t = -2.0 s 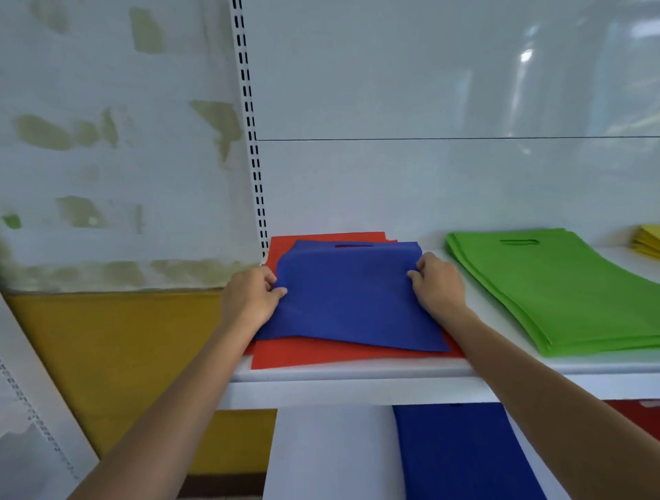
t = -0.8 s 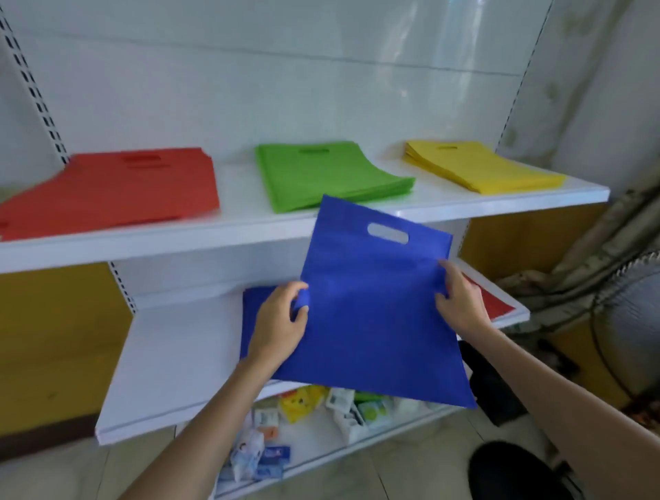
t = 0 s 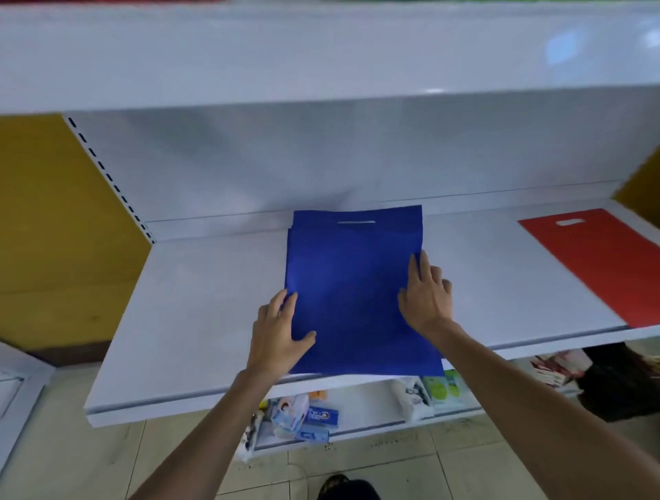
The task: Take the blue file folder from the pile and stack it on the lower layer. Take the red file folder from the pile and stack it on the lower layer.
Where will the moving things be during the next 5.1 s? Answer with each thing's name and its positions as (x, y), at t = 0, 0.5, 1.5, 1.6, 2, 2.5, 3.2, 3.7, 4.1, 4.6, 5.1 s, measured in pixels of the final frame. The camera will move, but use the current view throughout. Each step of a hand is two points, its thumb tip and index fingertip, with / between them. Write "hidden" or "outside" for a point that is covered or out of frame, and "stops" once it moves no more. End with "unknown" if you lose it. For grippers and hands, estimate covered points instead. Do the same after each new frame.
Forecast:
red bag-style folder: (106, 56) (106, 56) (106, 56) (201, 119) (200, 125) (383, 67) outside outside (637, 305) (595, 273) (588, 236)
left hand: (313, 325)/(295, 290) (306, 316)/(293, 292) outside outside outside outside outside outside (614, 285)/(611, 271) (584, 274)/(568, 255) (545, 296)/(521, 283)
right hand: (405, 286)/(415, 255) (447, 295)/(443, 268) outside outside outside outside outside outside outside outside/(656, 244) (615, 246)/(590, 226)

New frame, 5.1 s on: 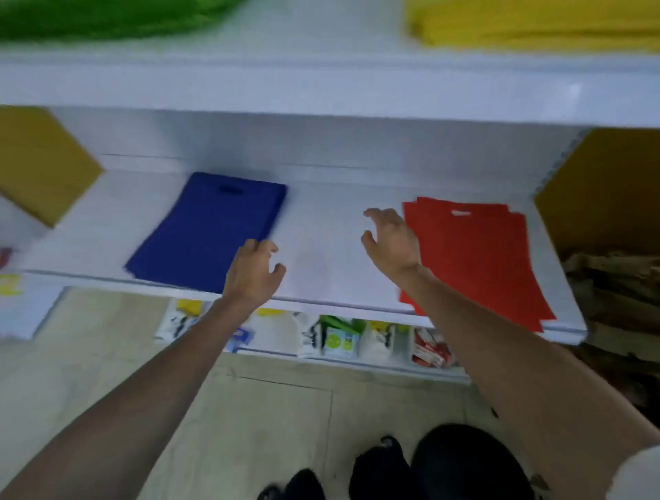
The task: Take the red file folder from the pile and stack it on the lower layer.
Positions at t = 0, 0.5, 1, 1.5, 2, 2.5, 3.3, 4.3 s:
red bag-style folder: outside outside outside outside outside outside outside (444, 419)
left hand: (278, 260)/(273, 247) outside outside outside outside outside outside (359, 325)/(386, 318)
right hand: (370, 232)/(366, 210) outside outside outside outside outside outside outside

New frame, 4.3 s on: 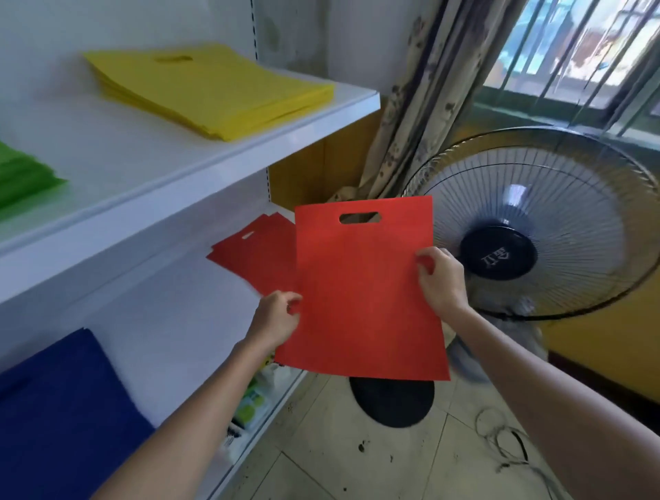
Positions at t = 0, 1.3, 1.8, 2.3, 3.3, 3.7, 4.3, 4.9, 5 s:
red bag-style folder: (366, 291) (280, 265) (253, 255) stops
left hand: (295, 309)/(301, 294) (267, 279)/(251, 277) (248, 299)/(233, 293) outside unknown
right hand: (424, 265)/(417, 254) (306, 237)/(302, 229) (278, 256)/(266, 243) outside unknown

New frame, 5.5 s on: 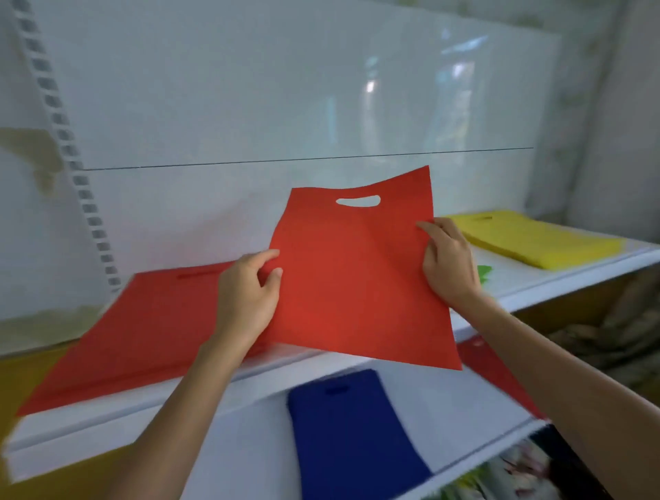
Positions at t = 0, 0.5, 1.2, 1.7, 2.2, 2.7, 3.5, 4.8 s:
red bag-style folder: (359, 273) outside (618, 466) (530, 402) (500, 390) (489, 365) stops
red bag-style folder: (139, 330) (139, 330) (139, 330) (139, 330) (139, 330) (139, 330) (139, 330) (204, 317)
left hand: (278, 266)/(278, 247) (628, 387)/(617, 364) (571, 427)/(564, 413) (537, 397)/(526, 383) (527, 393)/(506, 377) (485, 426)/(467, 412) outside/(225, 469) (111, 320)/(98, 313)
right hand: (433, 246)/(418, 222) outside outside (592, 364)/(580, 356) (546, 359)/(536, 346) (486, 383)/(464, 366) (279, 373)/(234, 346) (258, 282)/(272, 275)

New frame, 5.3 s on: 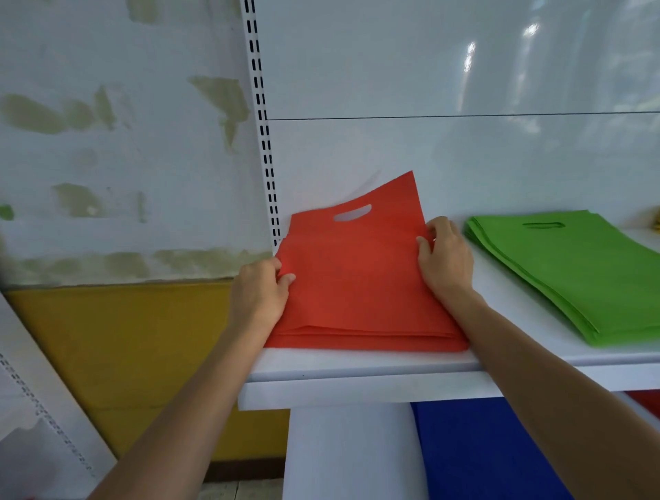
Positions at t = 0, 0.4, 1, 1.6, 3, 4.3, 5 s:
red bag-style folder: (356, 266) (356, 257) (611, 266) outside outside outside outside
left hand: (290, 267)/(277, 268) (275, 258)/(272, 260) (507, 265)/(517, 243) outside outside outside (358, 401)/(337, 365)
right hand: (424, 236)/(430, 229) (428, 227)/(433, 214) outside outside outside outside/(583, 492) (387, 274)/(360, 241)

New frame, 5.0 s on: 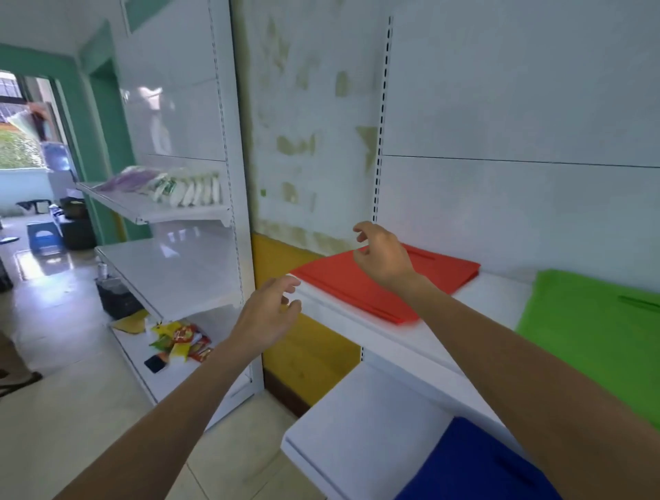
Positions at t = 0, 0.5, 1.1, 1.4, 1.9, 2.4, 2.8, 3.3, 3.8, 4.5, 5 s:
red bag-style folder: (387, 280) (387, 280) (382, 272) (378, 256) (390, 246) outside hidden hidden hidden outside hidden
left hand: (297, 296)/(301, 279) (330, 249)/(335, 240) (341, 249)/(338, 243) (336, 247)/(338, 244) (348, 228)/(357, 222) (645, 376)/outside outside outside outside outside outside
right hand: (357, 251)/(354, 229) (408, 233)/(415, 219) (442, 274)/(457, 273) (442, 258)/(450, 259) (475, 249)/(480, 205) unknown

